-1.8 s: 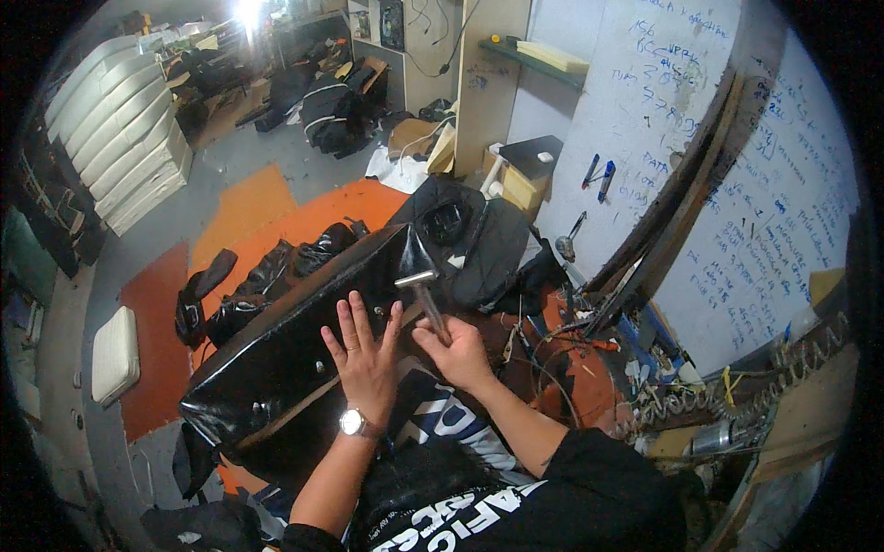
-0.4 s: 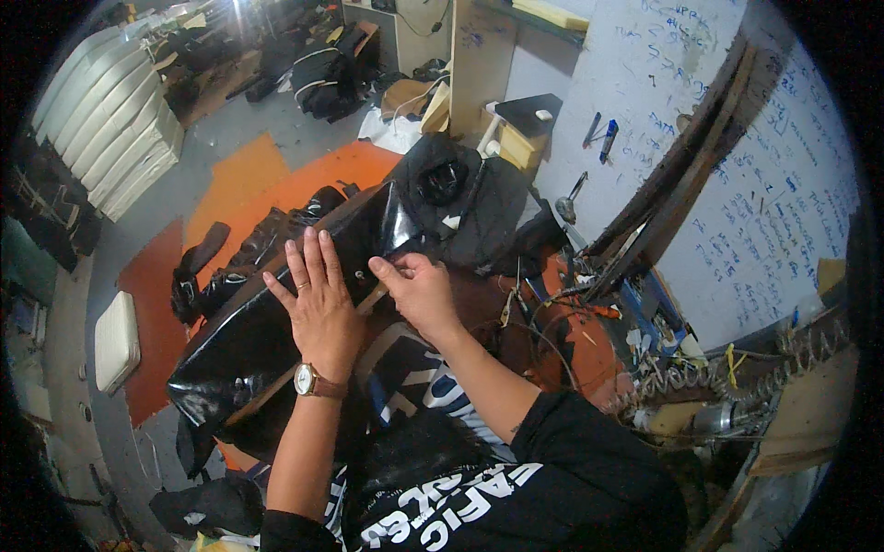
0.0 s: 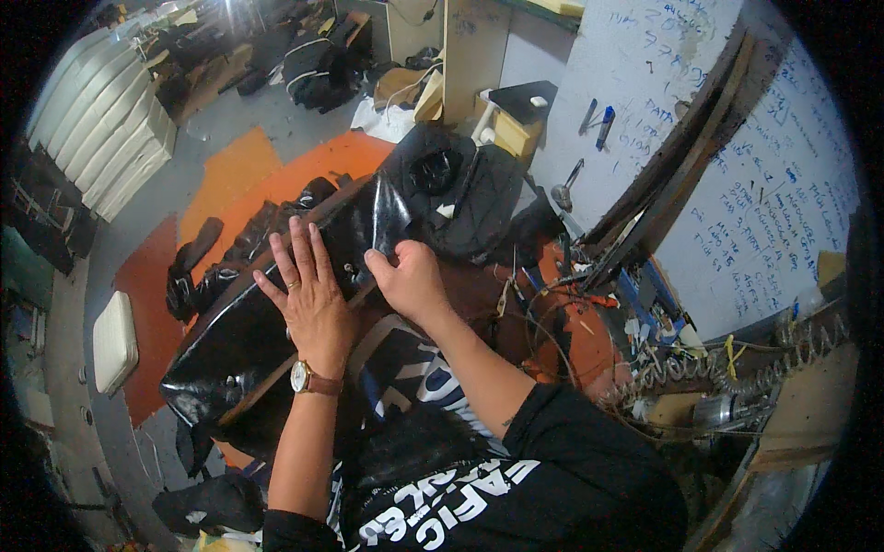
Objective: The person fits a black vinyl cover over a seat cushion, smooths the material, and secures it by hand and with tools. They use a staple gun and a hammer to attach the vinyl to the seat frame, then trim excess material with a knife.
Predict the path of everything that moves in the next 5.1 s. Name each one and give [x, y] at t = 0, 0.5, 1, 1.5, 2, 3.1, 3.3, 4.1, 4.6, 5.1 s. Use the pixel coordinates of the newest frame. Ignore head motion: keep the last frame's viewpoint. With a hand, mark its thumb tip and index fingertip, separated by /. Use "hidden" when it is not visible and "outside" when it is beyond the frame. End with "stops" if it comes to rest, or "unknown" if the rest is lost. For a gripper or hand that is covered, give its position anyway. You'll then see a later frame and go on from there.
yellow pneumatic staple gun: hidden hidden hidden [504, 377] [508, 379] [416, 296] [416, 298] [396, 309] [479, 319] hidden
left hand: [329, 283]/[308, 227] [332, 287]/[316, 237] [343, 293]/[358, 253] [345, 302]/[371, 256] [357, 309]/[377, 260] [377, 299]/[379, 276] [378, 300]/[379, 274] [352, 384]/[351, 370] [254, 430]/[268, 416] [240, 364]/[283, 395]
right hand: [361, 252]/[385, 270] [363, 268]/[388, 293] [373, 269]/[387, 294] [492, 374]/[493, 367] [498, 400]/[498, 395] [414, 329]/[407, 314] [408, 332]/[409, 319] [385, 344]/[388, 329] [470, 346]/[473, 337] [494, 377]/[501, 379]

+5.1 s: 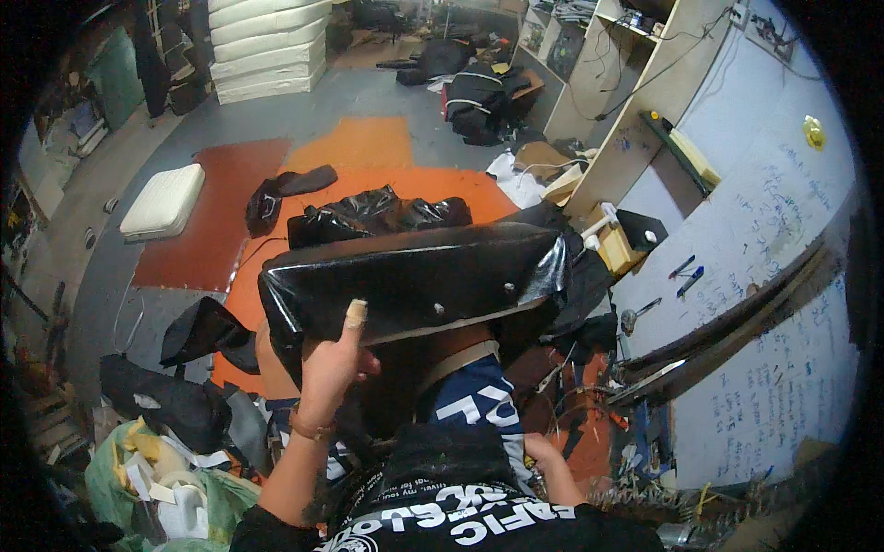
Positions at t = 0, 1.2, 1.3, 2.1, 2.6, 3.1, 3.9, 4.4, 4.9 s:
black vinyl-covered seat cushion: [412, 290] [404, 294] [406, 291] [402, 289] [412, 288] [407, 284] [492, 273] [450, 270] [463, 280]
small metal hammer: hidden hidden hidden hidden hidden [481, 420] [555, 366] stops
yellow pneumatic staple gun: hidden [442, 337] [439, 336] [406, 337] [567, 423] [548, 434] stops
left hand: [359, 306]/[367, 356] [370, 328]/[364, 354] [371, 328]/[365, 353] [373, 322]/[366, 351] [354, 319]/[354, 348] [317, 311]/[312, 358] [509, 320]/[511, 257] [489, 257]/[506, 237] [479, 245]/[499, 230]
right hand: [507, 438]/[509, 443] [442, 341]/[439, 370] [438, 341]/[435, 369] [402, 344]/[410, 380] [563, 422]/[557, 415] [502, 419]/[512, 421] [548, 307]/[555, 296] [525, 290]/[545, 270] [528, 340]/[536, 333]

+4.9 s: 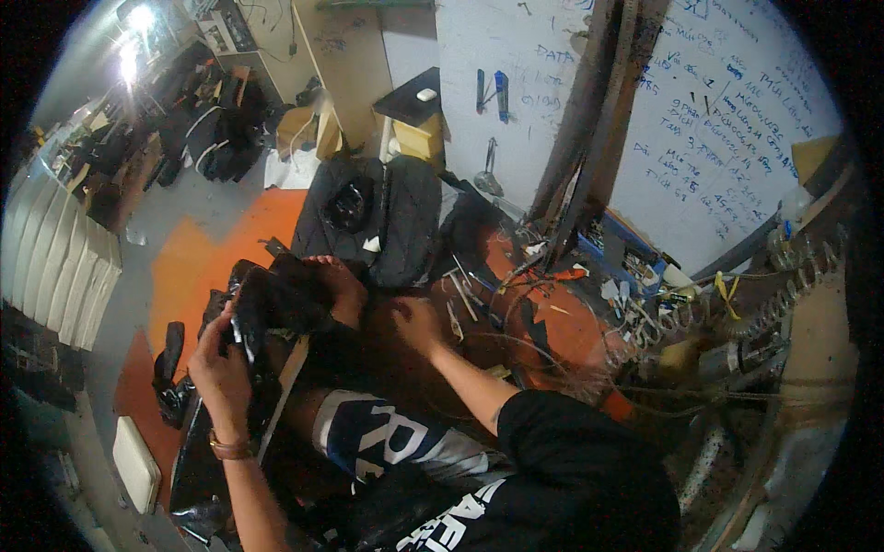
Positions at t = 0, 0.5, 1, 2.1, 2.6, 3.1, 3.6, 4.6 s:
black vinyl-covered seat cushion: [249, 386] [241, 395] [228, 424] [222, 432] [224, 428] [233, 410] [229, 409] [239, 400]
metal scissors: [454, 323] [454, 332] [390, 327] [306, 353] [411, 276] [438, 310] [462, 339] [462, 339]
left hand: [231, 344]/[231, 313] [228, 352]/[233, 323] [246, 347]/[245, 323] [253, 343]/[254, 323] [224, 315]/[237, 298] [260, 260]/[276, 277] [282, 245]/[277, 285] [280, 243]/[271, 286]
right hand: [396, 316]/[398, 302] [439, 362]/[455, 331] [410, 371]/[393, 348] [333, 373]/[317, 354] [409, 308]/[409, 290] [339, 353]/[352, 341] [277, 341]/[301, 359] [282, 312]/[304, 332]

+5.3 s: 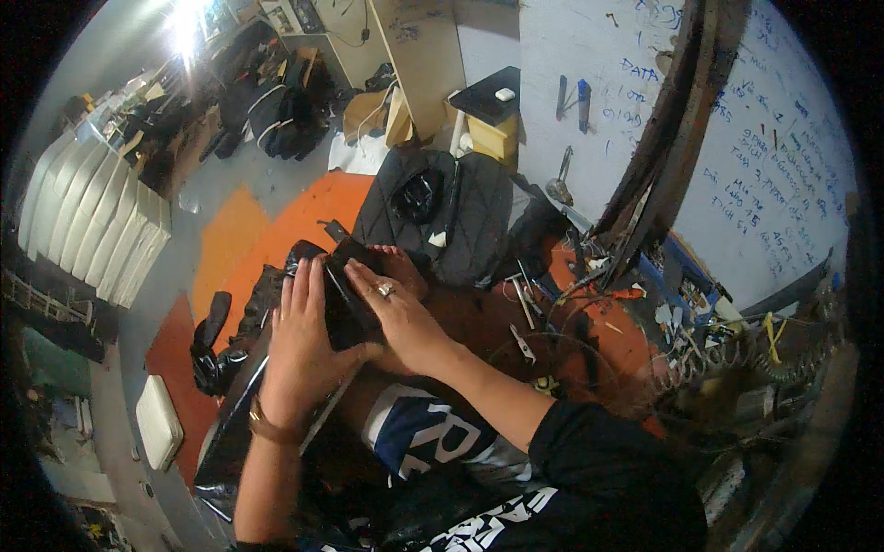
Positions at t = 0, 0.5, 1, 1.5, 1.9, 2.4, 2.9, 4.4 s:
black vinyl-covered seat cushion: [283, 379] [266, 390] [266, 393] [265, 396] [276, 395] [285, 394] stops
left hand: [363, 326]/[318, 263] [329, 325]/[315, 280] [331, 323]/[321, 289] [303, 323]/[307, 299] [291, 320]/[311, 305] [372, 318]/[348, 293] [390, 326]/[361, 292] [377, 355]/[345, 292]
right hand: [362, 330]/[352, 262] [350, 302]/[342, 253] [337, 282]/[340, 257] [354, 307]/[338, 279] [332, 340]/[327, 298] [332, 377]/[328, 334] [430, 325]/[421, 312] [364, 308]/[370, 303]

